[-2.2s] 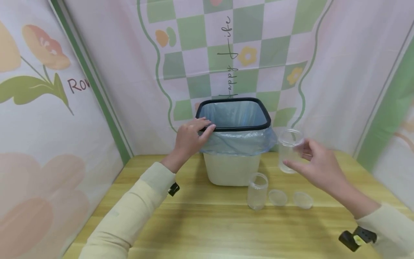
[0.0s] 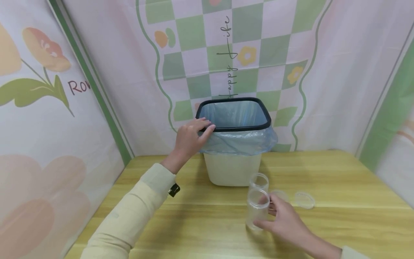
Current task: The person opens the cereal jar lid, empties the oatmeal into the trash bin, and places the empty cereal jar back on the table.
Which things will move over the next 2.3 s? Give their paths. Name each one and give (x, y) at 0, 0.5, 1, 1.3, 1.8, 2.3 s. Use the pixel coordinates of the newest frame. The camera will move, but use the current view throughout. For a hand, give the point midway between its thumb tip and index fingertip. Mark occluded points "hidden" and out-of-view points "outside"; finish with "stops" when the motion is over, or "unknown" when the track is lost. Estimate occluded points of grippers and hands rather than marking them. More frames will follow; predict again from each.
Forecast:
clear plastic jar: (257, 210) (247, 213) (243, 214) stops
right hand: (264, 212) (255, 217) (251, 218) stops

